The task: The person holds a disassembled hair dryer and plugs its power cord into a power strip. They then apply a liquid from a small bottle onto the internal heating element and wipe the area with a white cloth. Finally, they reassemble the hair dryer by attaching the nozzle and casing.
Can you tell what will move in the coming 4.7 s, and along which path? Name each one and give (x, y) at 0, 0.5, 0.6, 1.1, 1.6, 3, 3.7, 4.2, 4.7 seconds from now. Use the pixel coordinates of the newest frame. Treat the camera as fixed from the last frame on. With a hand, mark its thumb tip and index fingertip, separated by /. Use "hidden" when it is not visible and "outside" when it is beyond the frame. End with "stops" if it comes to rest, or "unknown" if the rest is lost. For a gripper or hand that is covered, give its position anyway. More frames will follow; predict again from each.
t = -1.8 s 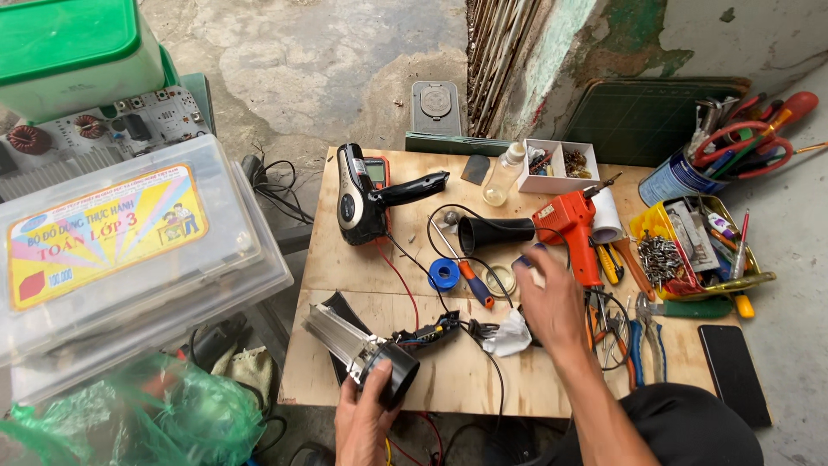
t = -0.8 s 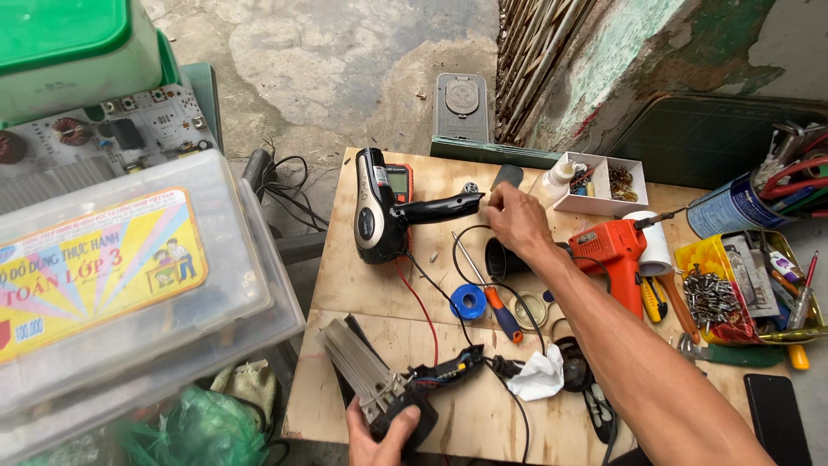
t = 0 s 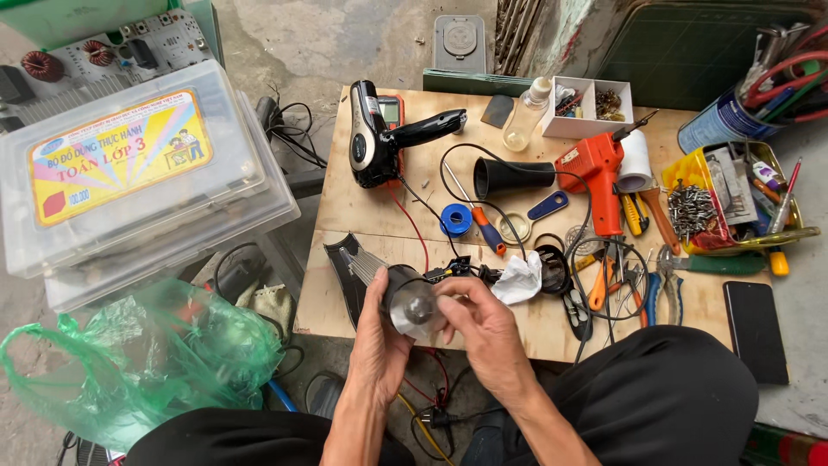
translucent fan impeller: (415, 308) (414, 301) (413, 300) (412, 299) (415, 300) (407, 301) (396, 300) stops
right hand: (444, 303)/(436, 299) (428, 308)/(432, 284) (420, 315)/(428, 286) (412, 317)/(424, 290) (411, 316)/(425, 297) (408, 310)/(414, 265) (403, 310)/(404, 266) stops

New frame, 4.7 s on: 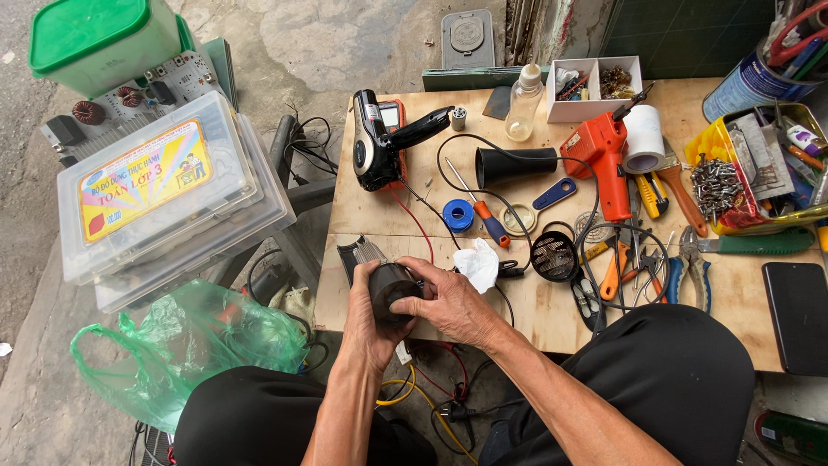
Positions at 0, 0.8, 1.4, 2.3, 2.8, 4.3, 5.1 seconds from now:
translucent fan impeller: (396, 296) (387, 298) (389, 297) (391, 300) (388, 302) (400, 319) (400, 320)
left hand: (378, 258)/(398, 278) (366, 258)/(391, 279) (359, 261)/(384, 280) (361, 265)/(387, 281) (366, 264)/(393, 280) (387, 272)/(394, 289) (384, 274)/(394, 290)
right hand: (396, 305)/(398, 263) (401, 307)/(411, 263) (397, 335)/(382, 313) (408, 326)/(402, 290) (392, 292)/(413, 255) (390, 329)/(393, 277) (390, 329)/(394, 277)

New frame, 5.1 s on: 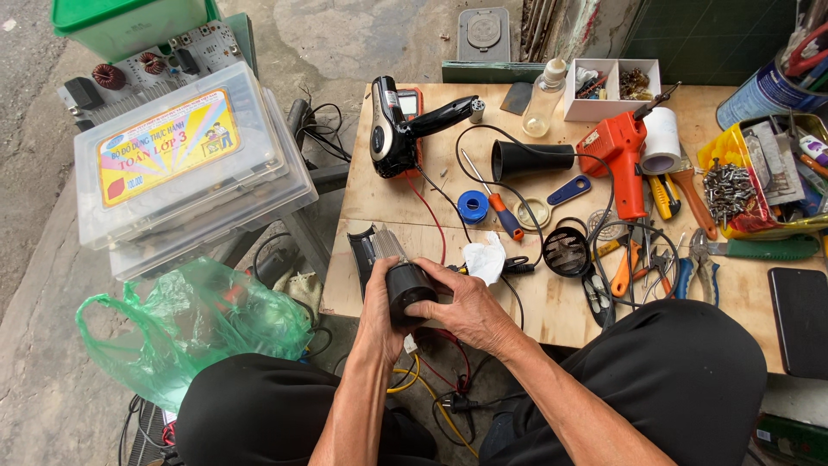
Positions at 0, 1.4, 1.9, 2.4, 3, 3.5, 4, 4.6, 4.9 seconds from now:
hair dryer heating element and motor assembly: (404, 277) (393, 276) (392, 274) (382, 273) (380, 276) (383, 282) (383, 286) (374, 262) (379, 260)
black hair dryer half casing: (364, 254) (364, 254) (364, 254) (364, 254) (359, 266) (357, 266) (348, 264) (359, 239) (363, 233)
left hand: (402, 256)/(409, 274) (378, 253)/(400, 266) (380, 249)/(390, 264) (335, 301)/(341, 296) (363, 300)/(372, 288) (358, 294)/(378, 291) (364, 286)/(357, 290) (391, 283)/(348, 264) (404, 283)/(358, 261)
right hand: (407, 311)/(411, 260) (417, 322)/(415, 294) (397, 270)/(414, 261) (378, 278)/(402, 268) (360, 303)/(398, 267) (383, 315)/(400, 278) (406, 292)/(422, 260) (446, 281)/(442, 254) (439, 286)/(436, 252)

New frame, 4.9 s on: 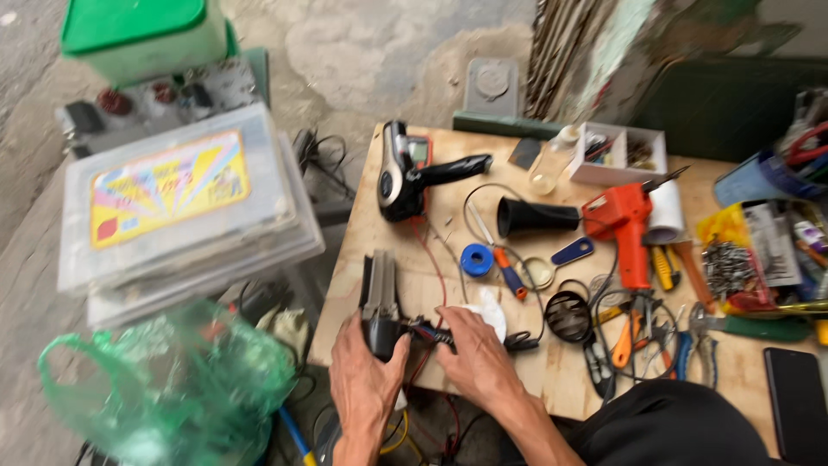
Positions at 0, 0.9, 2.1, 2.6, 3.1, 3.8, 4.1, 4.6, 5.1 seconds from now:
hair dryer heating element and motor assembly: (380, 313) (382, 318) (387, 333) (380, 356) (382, 353) (383, 352) (386, 352) (383, 351) (383, 362)
black conical nozzle tube: (536, 216) (531, 210) (388, 241) (376, 292) (378, 292) (377, 291) (378, 292) (379, 293) (391, 303)
left hand: (405, 340)/(357, 312) (410, 343)/(352, 318) (408, 350)/(357, 327) (402, 348)/(349, 330) (406, 348)/(348, 329) (407, 348)/(346, 329) (409, 349)/(347, 329) (411, 350)/(348, 325) (411, 355)/(355, 337)
right hand: (442, 346)/(439, 308) (527, 196)/(531, 223) (385, 249)/(395, 235) (376, 305)/(382, 286) (377, 302)/(382, 294) (369, 305)/(388, 298) (363, 307)/(393, 294) (366, 280)/(384, 269) (391, 300)/(400, 280)

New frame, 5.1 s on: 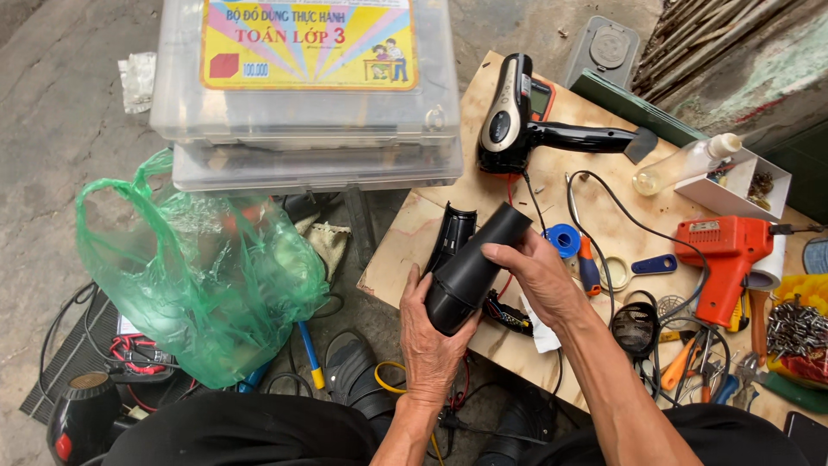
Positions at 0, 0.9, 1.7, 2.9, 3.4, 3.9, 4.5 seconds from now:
hair dryer heating element and motor assembly: (449, 308) (466, 307) (467, 305) (474, 276) (480, 273) (481, 282) (478, 275)
black conical nozzle tube: (484, 252) (514, 257) (517, 256) (620, 204) (626, 215) (623, 238) (610, 240)
left hand: (479, 311)/(428, 274) (483, 316)/(452, 279) (498, 321)/(453, 278) (483, 311)/(438, 262) (488, 309)/(445, 261) (490, 316)/(452, 267) (486, 307)/(451, 262)
right hand: (487, 249)/(491, 230) (525, 254)/(515, 243) (530, 253)/(525, 240) (663, 196)/(650, 201) (686, 191)/(628, 189) (647, 193)/(641, 188) (664, 213)/(641, 207)

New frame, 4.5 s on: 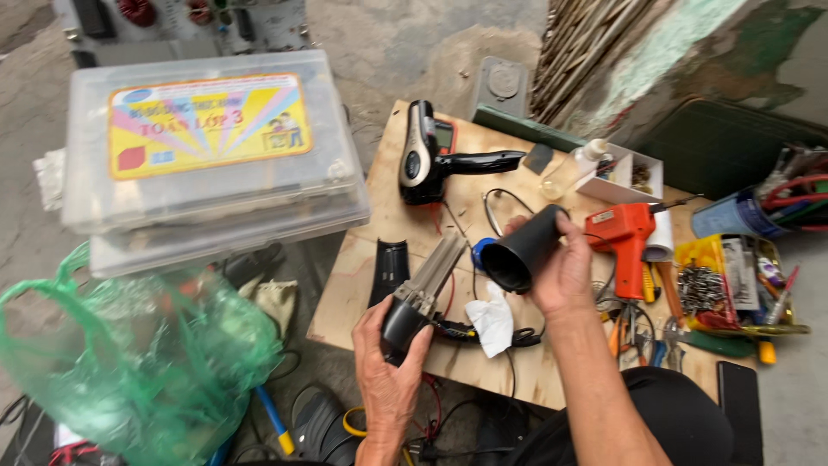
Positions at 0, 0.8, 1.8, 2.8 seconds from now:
hair dryer heating element and motor assembly: (415, 304) (420, 315) (408, 329) (401, 325)
black conical nozzle tube: (524, 249) (465, 252) (452, 268) (443, 266)
right hand: (558, 218)/(542, 216) (492, 226)/(473, 220) (460, 253)/(449, 251) (445, 262)/(443, 248)

